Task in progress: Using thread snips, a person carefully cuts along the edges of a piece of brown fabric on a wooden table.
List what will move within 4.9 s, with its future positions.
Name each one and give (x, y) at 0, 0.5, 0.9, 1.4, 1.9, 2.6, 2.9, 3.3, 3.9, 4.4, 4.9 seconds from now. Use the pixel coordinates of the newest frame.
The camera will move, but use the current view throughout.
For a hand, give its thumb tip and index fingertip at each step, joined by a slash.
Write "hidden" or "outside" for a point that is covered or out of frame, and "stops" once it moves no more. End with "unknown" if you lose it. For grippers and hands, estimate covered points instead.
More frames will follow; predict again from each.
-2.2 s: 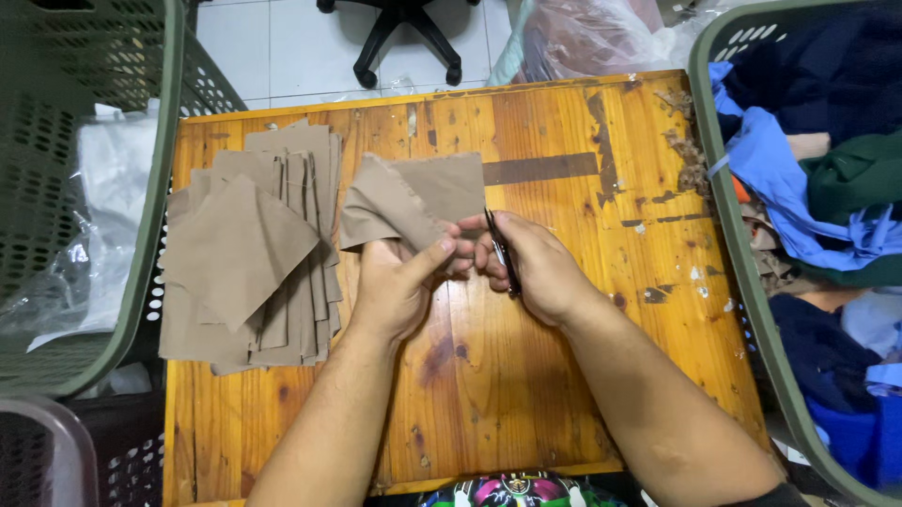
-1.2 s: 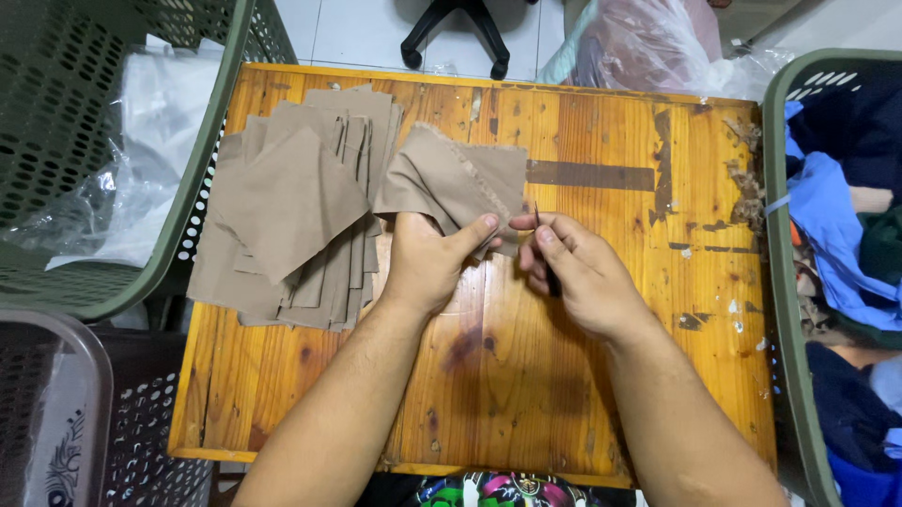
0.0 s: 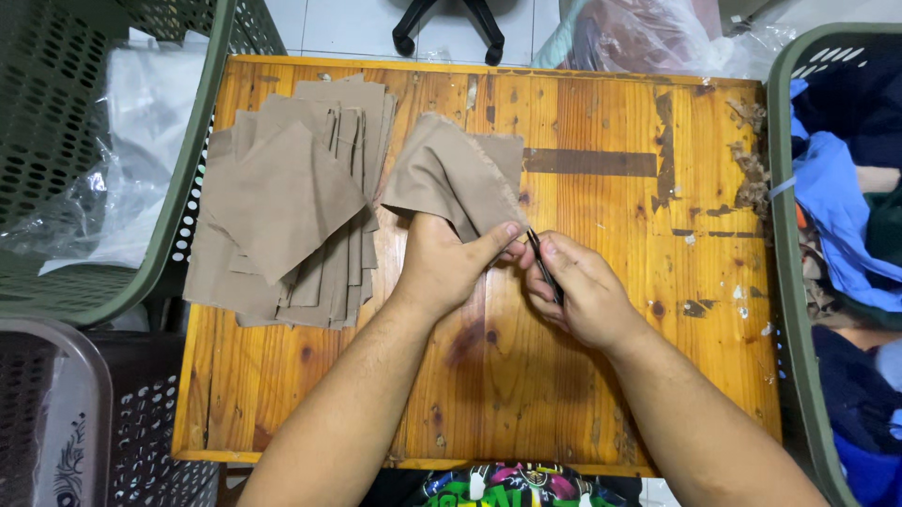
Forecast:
left hand: (524, 222)/(514, 226) (521, 226)/(514, 232) (524, 223)/(514, 222) (524, 230)/(518, 230) (517, 223)/(487, 171) (517, 225)/(488, 170) (519, 228)/(493, 171) (511, 223)/(490, 172) (523, 226)/(501, 177) stops

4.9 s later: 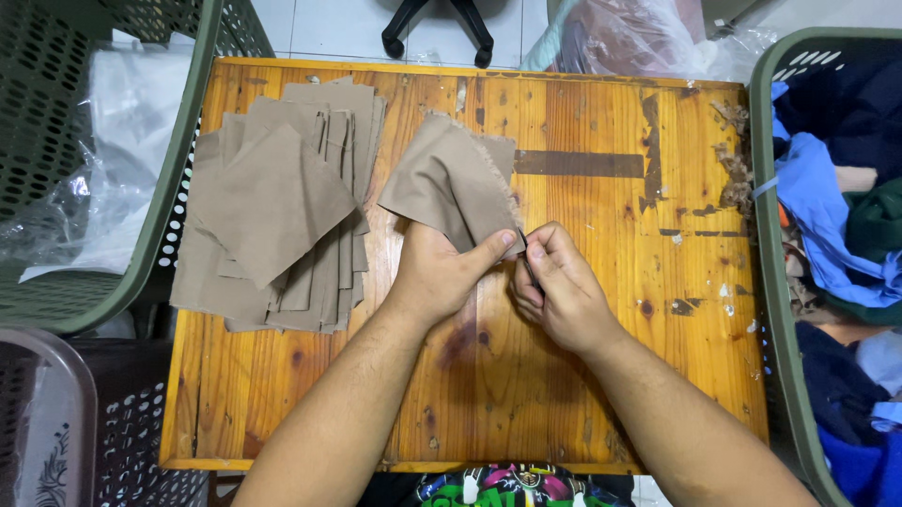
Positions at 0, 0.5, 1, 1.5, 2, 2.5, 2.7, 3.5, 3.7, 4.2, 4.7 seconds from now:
brown fabric piece with frayed edge: (450, 180) (450, 181) (451, 182) (450, 182) (455, 183) (457, 184) (460, 187) (462, 189) stops
left hand: (506, 228)/(489, 181) (507, 232)/(485, 181) (512, 235)/(490, 186) (517, 231)/(492, 187) (508, 230)/(492, 197) (437, 218)/(431, 202) (438, 226)/(431, 212) (440, 237)/(434, 227) (440, 240)/(436, 232) (442, 242)/(437, 236) (443, 246)/(438, 243)
right hand: (536, 246)/(517, 251) (539, 245)/(518, 250) (537, 245)/(518, 251) (539, 245)/(521, 248) (542, 239)/(522, 247) (545, 238)/(525, 242) (544, 238)/(525, 242) (549, 237)/(530, 239) (548, 235)/(532, 237) stops

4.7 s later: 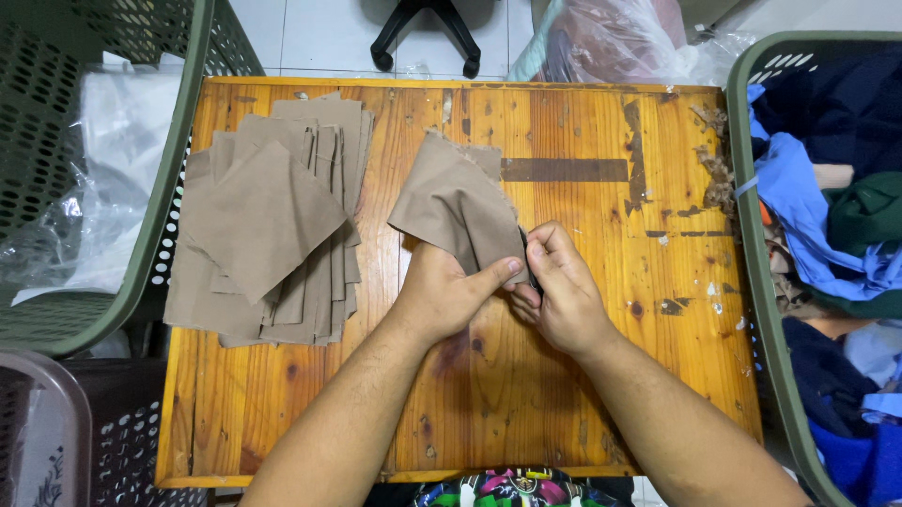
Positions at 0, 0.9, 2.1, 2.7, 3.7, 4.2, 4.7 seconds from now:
black thread snips: (528, 262) (528, 263) (551, 260) (541, 270) stops
left hand: (433, 255)/(428, 253) (517, 253)/(506, 259) (503, 252)/(479, 223) (507, 258)/(485, 230) (510, 250)/(487, 217) stops
right hand: (536, 243)/(521, 242) (535, 243)/(523, 247) (560, 239)/(525, 244) (545, 250)/(520, 283) stops

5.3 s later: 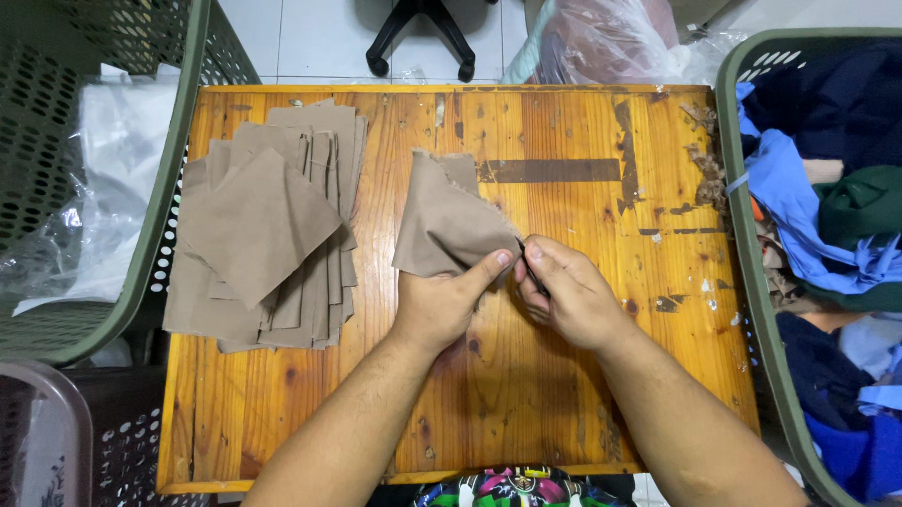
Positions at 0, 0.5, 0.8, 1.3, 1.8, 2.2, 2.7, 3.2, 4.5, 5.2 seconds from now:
brown fabric piece with frayed edge: (448, 218) (452, 220) (451, 220) (454, 222) (448, 222) (464, 223) (442, 218) (431, 213) stops
black thread snips: (531, 268) (531, 268) (534, 269) (534, 266) (548, 256) (561, 245) (550, 246) (524, 255) stops
left hand: (511, 257)/(486, 225) (512, 254)/(495, 220) (512, 260)/(495, 226) (517, 258)/(501, 221) (520, 264)/(502, 232) (514, 268)/(491, 224) (510, 257)/(476, 227) (500, 246)/(461, 206) stops
right hand: (534, 246)/(513, 281) (534, 248)/(515, 279) (536, 248)/(515, 283) (538, 246)/(518, 280) (549, 238)/(521, 254) (524, 254)/(526, 248) (536, 245)/(527, 231) (531, 262)/(527, 254) (530, 259)/(520, 258) (535, 256)/(524, 265)

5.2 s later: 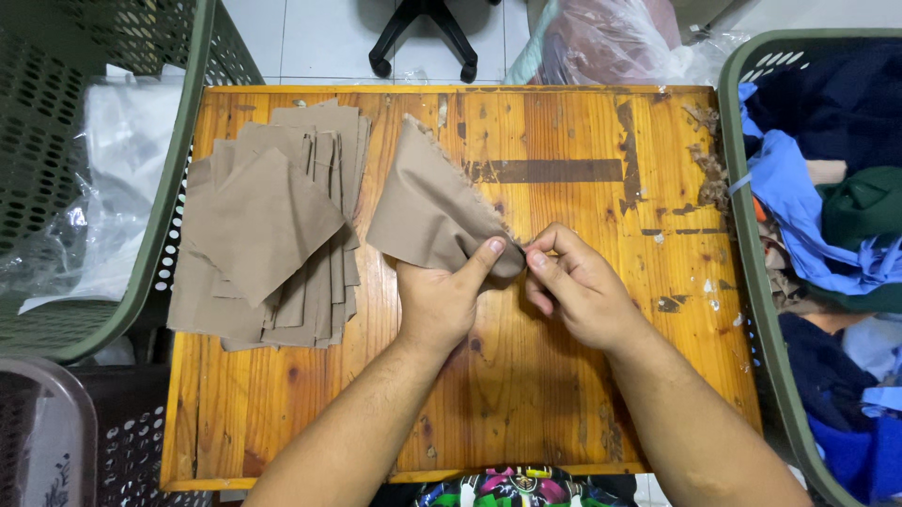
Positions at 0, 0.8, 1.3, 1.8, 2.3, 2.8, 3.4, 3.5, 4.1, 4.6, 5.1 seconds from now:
left hand: (498, 248)/(460, 207) (506, 251)/(470, 215) (506, 257)/(470, 213) (507, 258)/(473, 217) (499, 250)/(469, 213) (499, 251)/(467, 214) (507, 257)/(478, 221) (510, 257)/(478, 218) (503, 255)/(475, 218) (510, 259)/(482, 222) (510, 260)/(485, 223)

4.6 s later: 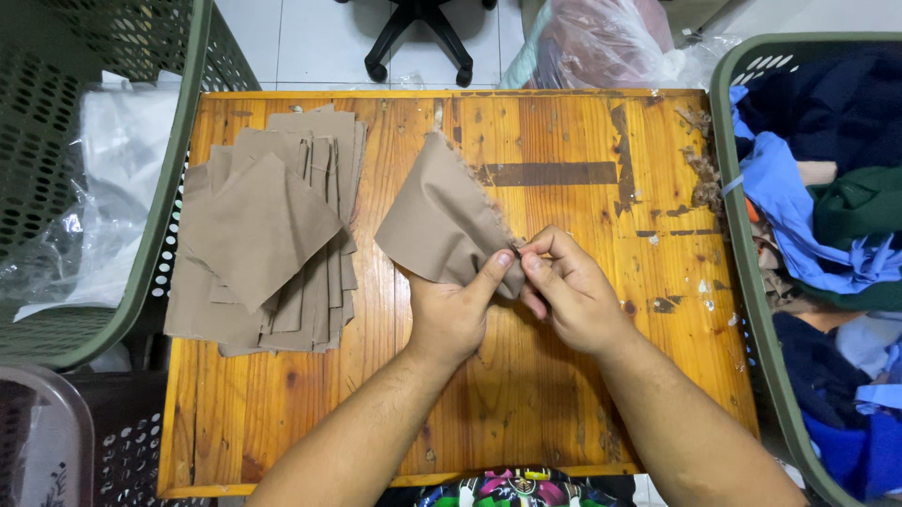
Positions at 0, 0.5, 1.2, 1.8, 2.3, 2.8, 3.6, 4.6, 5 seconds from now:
brown fabric piece with frayed edge: (444, 224) (446, 224) (450, 225) (452, 227) (445, 227) (450, 234) (448, 242) (448, 248) (449, 250)
black thread snips: (521, 256) (523, 255) (525, 252) (524, 251) (547, 258) (560, 254) (529, 259) stops
left hand: (507, 262)/(479, 226) (507, 263)/(482, 226) (511, 269)/(486, 230) (512, 272)/(488, 234) (513, 261)/(486, 227) (498, 245)/(471, 212) (497, 253)/(471, 221) (504, 260)/(475, 229) (504, 262)/(472, 232)

